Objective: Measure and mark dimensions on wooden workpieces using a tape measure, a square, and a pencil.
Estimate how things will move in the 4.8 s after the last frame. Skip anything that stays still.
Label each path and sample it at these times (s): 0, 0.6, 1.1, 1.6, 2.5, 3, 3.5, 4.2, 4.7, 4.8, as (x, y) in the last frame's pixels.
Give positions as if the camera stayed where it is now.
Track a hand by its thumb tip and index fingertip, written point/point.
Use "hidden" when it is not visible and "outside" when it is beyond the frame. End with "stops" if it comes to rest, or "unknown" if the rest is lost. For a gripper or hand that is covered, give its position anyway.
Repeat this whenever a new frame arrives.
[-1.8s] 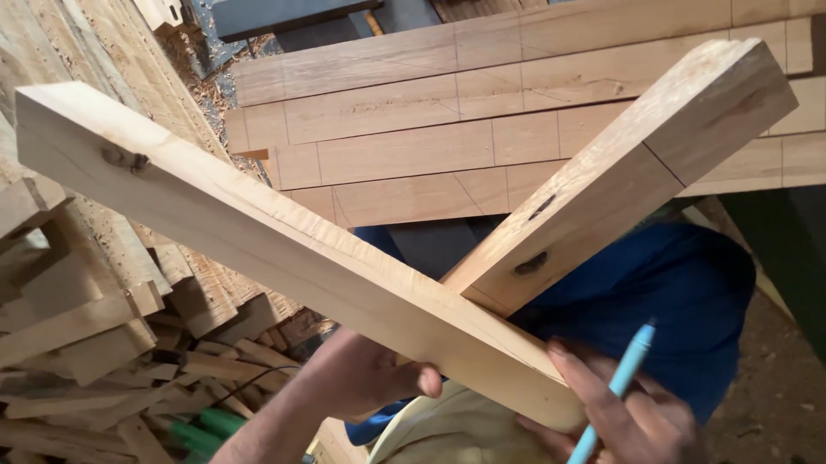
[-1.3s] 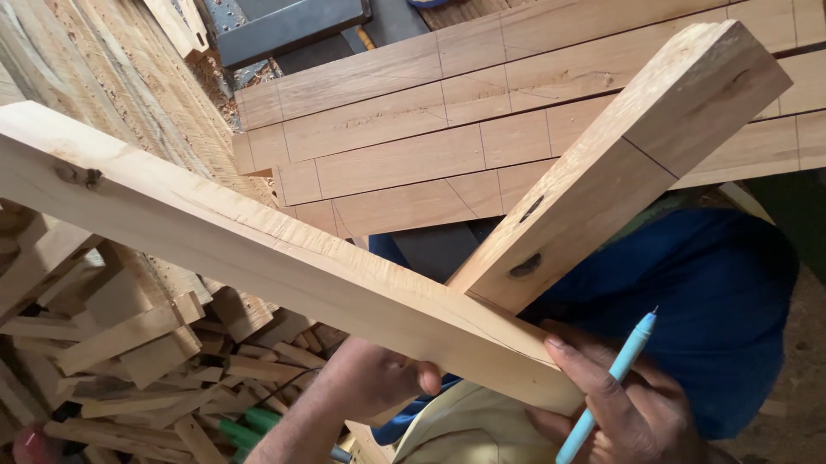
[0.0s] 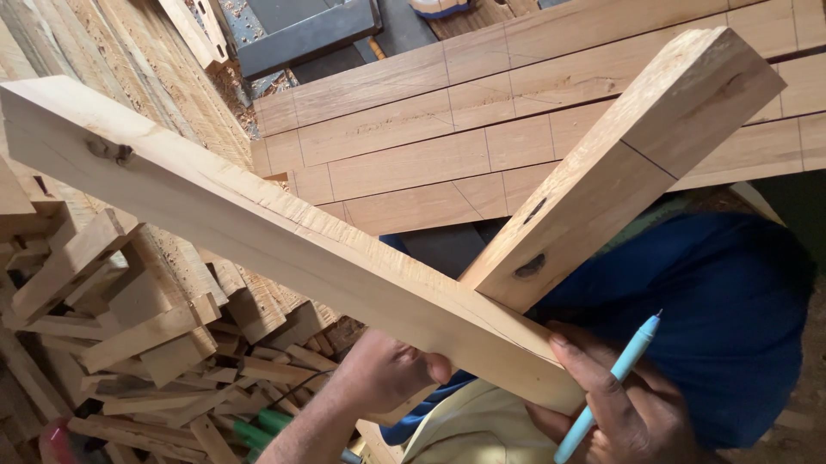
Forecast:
long pale wooden plank: (303, 258) (308, 260) (305, 257) (417, 149) (318, 210) hidden hidden outside stops
wooden plank with dark knot: (532, 251) (531, 252) (531, 248) (450, 256) (497, 252) (528, 249) (534, 279) (744, 450) outside outside
light blue pen: (608, 388) (607, 389) (604, 386) (603, 349) (580, 381) hidden outside outside outside hidden
left hand: (447, 367)/(441, 368) (455, 365)/(448, 357) (459, 363)/(453, 341) (416, 356)/(452, 272) (446, 358)/(457, 312) (498, 385)/(465, 293) (490, 373)/(481, 304) (544, 398)/(591, 370) (561, 391)/(608, 346) (579, 385)/(603, 361)
right hand: (524, 397)/(562, 339) (524, 400)/(564, 341) (518, 393)/(559, 337) (521, 343)/(562, 307) (521, 381)/(564, 335) outside unknown

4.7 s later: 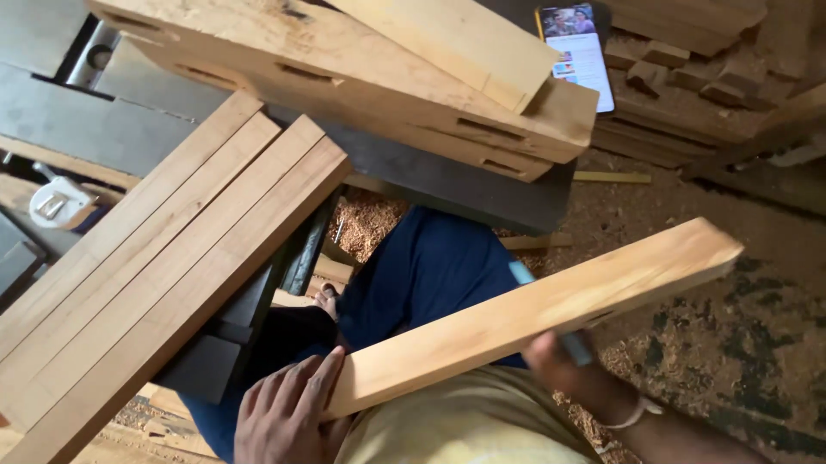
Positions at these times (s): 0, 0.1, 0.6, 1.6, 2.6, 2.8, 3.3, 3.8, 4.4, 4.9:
wooden plank with dark knot: (529, 316) (586, 299) (580, 309) hidden hidden hidden hidden hidden hidden hidden
light blue pen: (552, 313) hidden hidden (587, 258) (61, 204) (63, 195) (80, 232) (38, 381) outside outside
short brown wooden plank: (116, 226) (116, 226) (116, 226) (116, 226) (105, 278) (106, 266) (95, 277) (20, 423) outside outside
left hand: (348, 405)/(333, 349) (350, 390)/(344, 361) (321, 368)/(309, 343) (367, 372)/(355, 345) (425, 315)/(408, 282) (425, 310)/(408, 280) (410, 311)/(393, 309) (400, 316)/(383, 300) (437, 294)/(422, 273) (429, 293)/(420, 272)
right hand: (552, 330)/(529, 304) (626, 283)/(586, 272) (610, 300)/(595, 302) (565, 300)/(560, 292) (19, 249)/(77, 217) (14, 232)/(83, 213) (102, 273)/(84, 256) (76, 407)/(14, 389) (15, 402)/outside outside

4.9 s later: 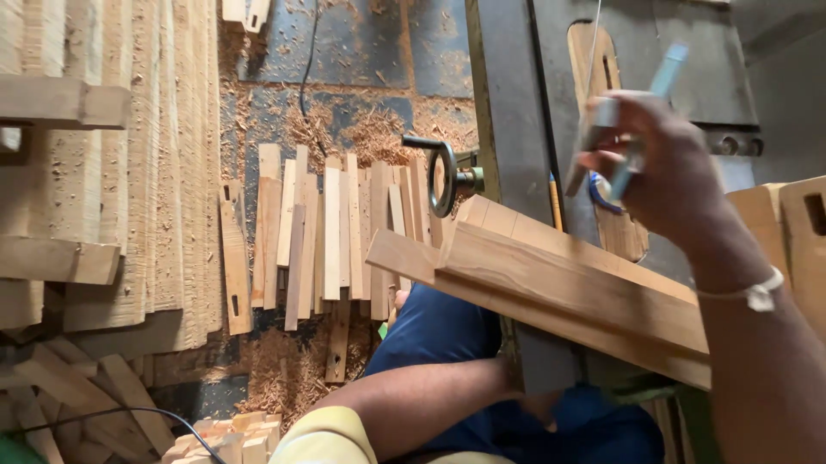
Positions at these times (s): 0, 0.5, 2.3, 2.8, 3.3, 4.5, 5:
light blue pen: (648, 122) outside (701, 364) (606, 220) (579, 207) (587, 155) (662, 198)
short brown wooden plank: (600, 294) (600, 294) (588, 266) (575, 281) (567, 273) (567, 263) (577, 257)
metal try square: (587, 116) (643, 238) (553, 221) (557, 217) (559, 200) (548, 215) (549, 214)
left hand: (539, 440)/(538, 413) outside (631, 325)/(616, 292) (619, 309)/(612, 308) (609, 307)/(599, 311) (606, 319)/(602, 305) (594, 321)/(598, 299)
right hand: (581, 162)/(588, 110) (821, 423)/outside (630, 348)/(657, 296) (590, 232)/(576, 214) (546, 229)/(538, 216) (529, 185)/(543, 173) (655, 198)/(649, 194)

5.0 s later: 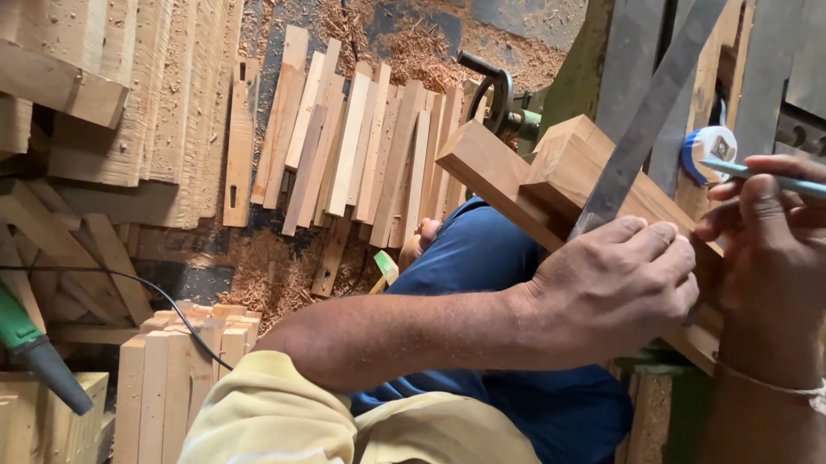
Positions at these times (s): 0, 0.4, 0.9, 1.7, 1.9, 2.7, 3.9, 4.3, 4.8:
light blue pen: (772, 179) (775, 192) (774, 187) (762, 87) (815, 175) (808, 419) (786, 412) (787, 410) (779, 407)
short brown wooden plank: (658, 226) (659, 240) (667, 244) (671, 260) (673, 272) (643, 255) (722, 266) stops
metal try square: (616, 178) (598, 172) (604, 175) (596, 190) (615, 230) (574, 198) (759, 303) (812, 358) (741, 287)
left hand: (661, 297)/(672, 274) (646, 292)/(657, 274) (652, 301)/(661, 283) (651, 327)/(662, 314) (688, 369)/(699, 342) (474, 304)/(496, 218) (682, 325)/(729, 290) (722, 364)/(766, 331) (669, 305)/(711, 265)
right hand: (765, 177)/(756, 172) (757, 188)/(762, 175) (776, 196)/(759, 194) (652, 121)/(659, 114) (778, 185)/(762, 183) (793, 383)/(819, 382) (792, 374)/(801, 377) (794, 373)/(793, 376) (787, 369)/(787, 374)

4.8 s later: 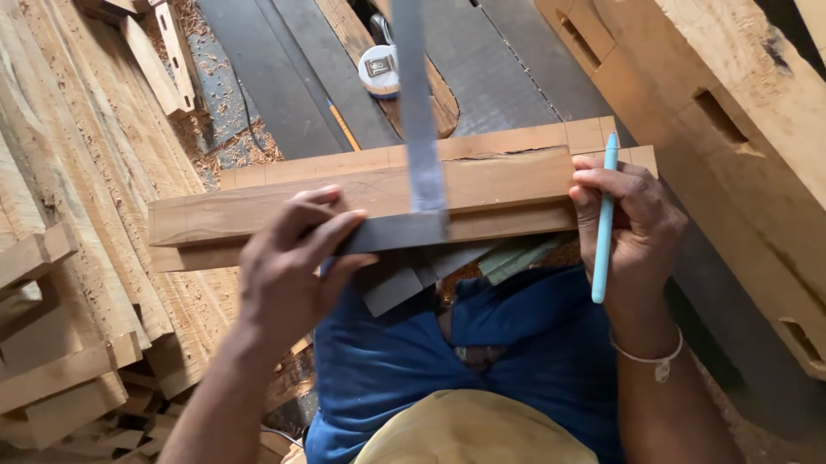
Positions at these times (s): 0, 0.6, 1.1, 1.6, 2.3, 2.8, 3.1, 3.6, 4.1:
light blue pen: (605, 217) (603, 217) (653, 210) (616, 169) (574, 133) (660, 131) (656, 164) (643, 167) (590, 178)
metal try square: (426, 180) (495, 173) stops
left hand: (375, 255)/(355, 209) (435, 252)/(427, 204) (436, 253)/(425, 203) stops
right hand: (569, 180)/(581, 181) (567, 180)/(578, 179) (601, 168)/(602, 136) (547, 157)/(551, 143) (527, 171)/(527, 175) (581, 133)/(581, 128) (589, 156)/(588, 146) (580, 158)/(579, 145) (533, 173)/(535, 150)

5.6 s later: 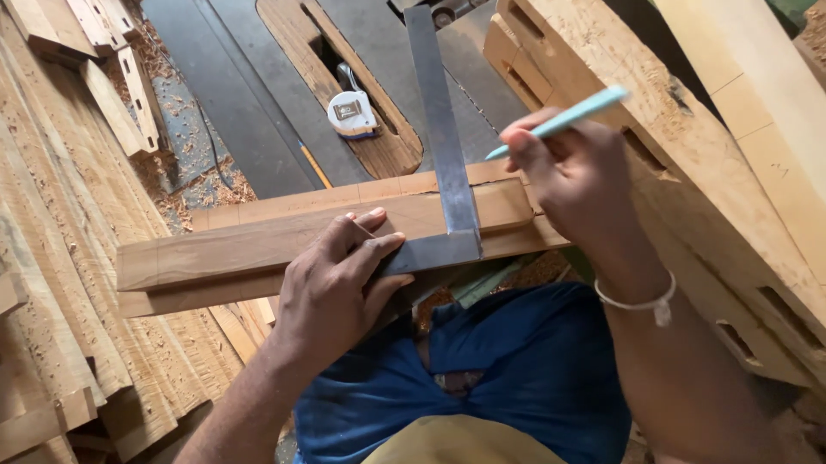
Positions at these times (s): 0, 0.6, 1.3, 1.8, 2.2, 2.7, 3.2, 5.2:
light blue pen: (558, 122) (593, 188) (594, 191) (598, 188) (589, 181) (581, 178) (584, 245) outside
short brown wooden plank: (329, 233) (329, 233) (329, 233) (329, 233) (329, 233) (329, 233) (329, 233) (95, 154)
metal try square: (456, 204) (457, 204) (489, 198) (495, 196) (497, 195) (495, 196) (492, 197) outside
left hand: (409, 280)/(396, 236) (409, 278)/(396, 235) (439, 275)/(427, 229) (444, 273)/(434, 224) (446, 276)/(434, 226) (445, 274)/(433, 225) (443, 275)/(431, 228) (144, 222)/(81, 130)
right hand: (503, 140)/(502, 145) (549, 184)/(542, 172) (549, 186)/(542, 174) (553, 186)/(547, 170) (543, 181)/(538, 166) (532, 177)/(533, 164) (532, 230)/(534, 218) (789, 449)/(778, 422)

